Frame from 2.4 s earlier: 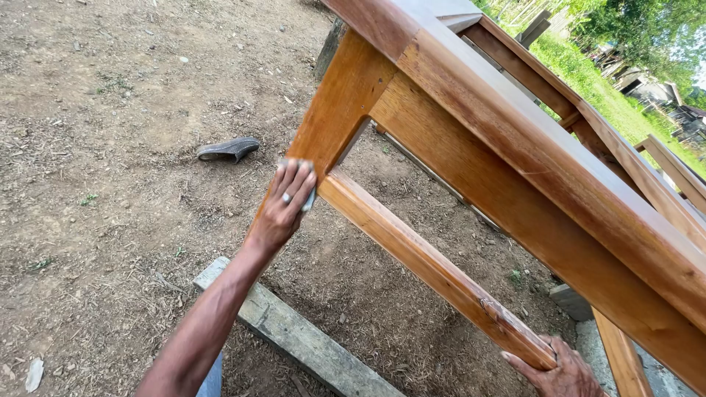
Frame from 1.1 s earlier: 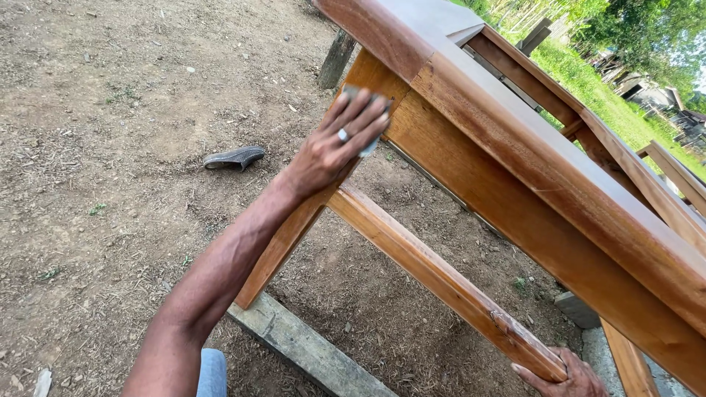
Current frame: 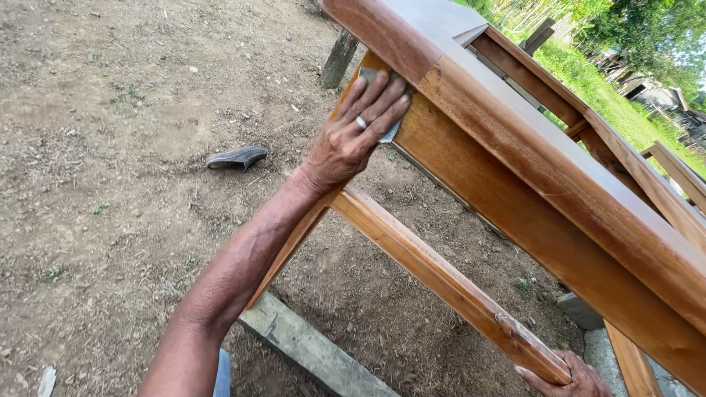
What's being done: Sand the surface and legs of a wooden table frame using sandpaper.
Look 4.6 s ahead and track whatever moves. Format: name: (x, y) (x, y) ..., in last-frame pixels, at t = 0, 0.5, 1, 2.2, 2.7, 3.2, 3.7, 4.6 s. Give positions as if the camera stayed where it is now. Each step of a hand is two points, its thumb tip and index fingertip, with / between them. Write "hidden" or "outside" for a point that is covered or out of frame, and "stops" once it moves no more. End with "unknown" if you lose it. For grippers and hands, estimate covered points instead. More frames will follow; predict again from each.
folded gray sandpaper: (387, 128) (323, 200) (347, 168) (317, 201) (333, 183) (361, 159) (342, 200) (365, 145)
left hand: (377, 118)/(405, 100) (329, 194)/(334, 177) (352, 154)/(360, 135) (322, 196)/(322, 176) (334, 173)/(341, 156) (353, 155)/(371, 138) (336, 191)/(355, 176) (342, 192)/(355, 167)

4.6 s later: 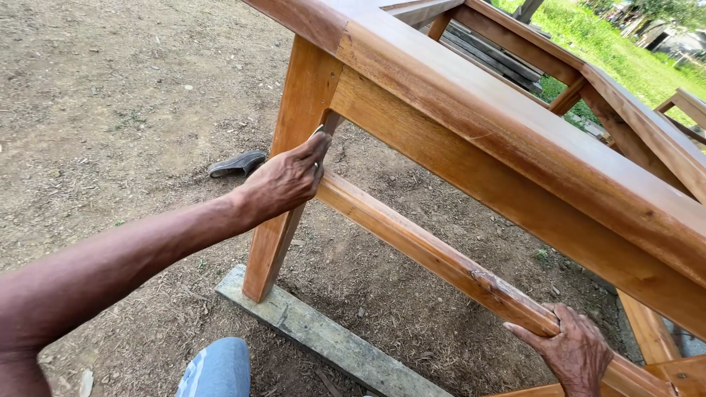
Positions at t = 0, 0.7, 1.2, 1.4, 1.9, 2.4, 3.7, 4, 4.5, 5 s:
folded gray sandpaper: (319, 130) (321, 133) (323, 135) (344, 130) (349, 128) hidden hidden hidden hidden hidden
left hand: (305, 178)/(314, 153) (313, 168)/(302, 152) (318, 171)/(328, 142) (317, 149)/(316, 144) (326, 144)/(322, 135) (318, 153)/(317, 133) (308, 176)/(300, 174) (296, 184)/(293, 167) (298, 169)/(292, 154) (309, 164)/(300, 159)

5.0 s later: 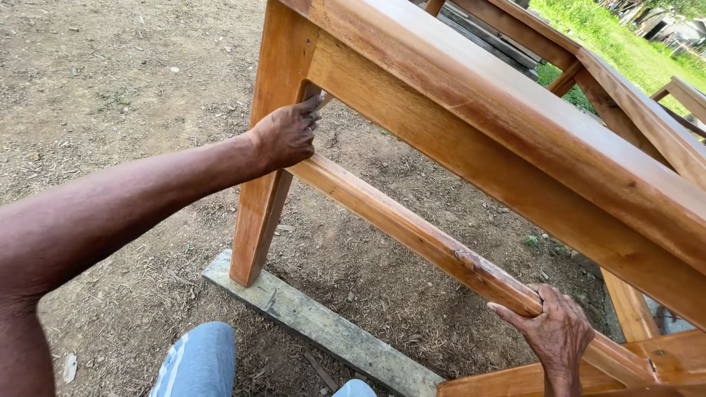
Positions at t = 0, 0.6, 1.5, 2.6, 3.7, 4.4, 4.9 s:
folded gray sandpaper: hidden hidden hidden (463, 248) (599, 337) (429, 243) (590, 337)
left hand: (287, 146)/(277, 142) (276, 141)/(286, 134) (298, 140)/(313, 122) (433, 257)/(471, 223) (358, 167)/(348, 169) (361, 168)/(358, 158) (344, 165)/(338, 161)
right hand: (493, 309)/(531, 293) (492, 310)/(530, 293) (496, 315)/(538, 297) (498, 310)/(548, 256) (592, 328)/(606, 315) (413, 235)/(435, 217) (569, 330)/(592, 308)

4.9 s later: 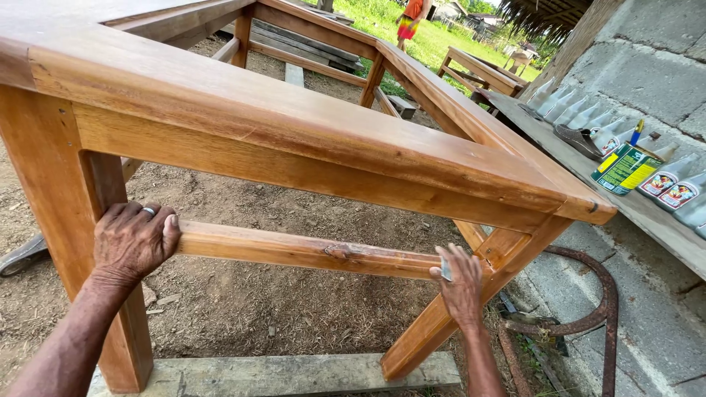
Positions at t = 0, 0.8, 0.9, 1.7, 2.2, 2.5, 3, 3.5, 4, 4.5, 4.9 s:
folded gray sandpaper: (446, 268) (373, 268) (403, 273) (407, 272) (237, 253) (347, 273) (428, 283) (419, 273) (250, 250) (229, 242) (398, 272)
left hand: (171, 216)/(167, 214) (169, 221)/(166, 214) (170, 221)/(169, 213) (167, 221)/(167, 217) (167, 221)/(167, 218) (165, 222)/(164, 214) (117, 205)/(16, 179) (116, 206)/(35, 184) (117, 209)/(36, 183) (117, 209)/(39, 188) (110, 209)/(28, 186)
right hand: (430, 271)/(440, 245) (357, 269)/(372, 242) (388, 272)/(402, 246) (394, 266)/(411, 248) (232, 259)/(233, 228) (345, 260)/(340, 249) (429, 286)/(432, 258) (408, 290)/(416, 254) (236, 273)/(245, 227) (213, 269)/(223, 219) (387, 289)/(395, 254)

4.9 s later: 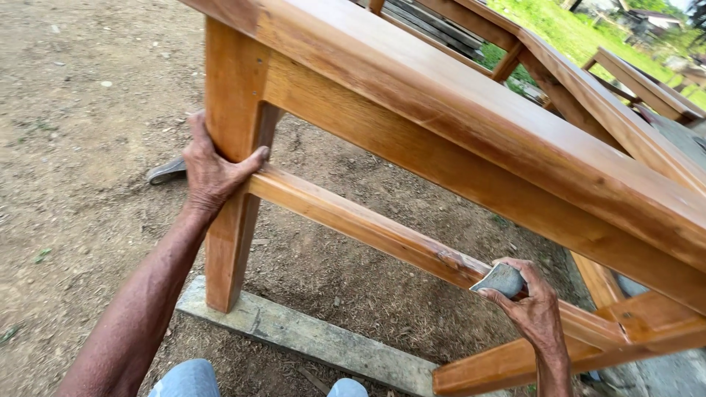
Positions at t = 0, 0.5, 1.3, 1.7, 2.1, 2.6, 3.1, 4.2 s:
folded gray sandpaper: (500, 280) (390, 232) (417, 238) (577, 311) (574, 311) (457, 268) (574, 306) (526, 290)
left hand: (265, 146)/(216, 111) (267, 158)/(218, 120) (266, 153)/(220, 120) (261, 154)/(219, 124) (260, 155)/(221, 125) (257, 156)/(218, 127) (257, 154)/(219, 125) (381, 204)/(365, 197)
right hand: (483, 294)/(501, 261) (374, 242)/(392, 215) (400, 249)/(423, 222) (548, 316)/(579, 290) (548, 313)/(596, 296) (429, 279)/(456, 254) (553, 301)/(597, 299) (510, 278)/(549, 304)

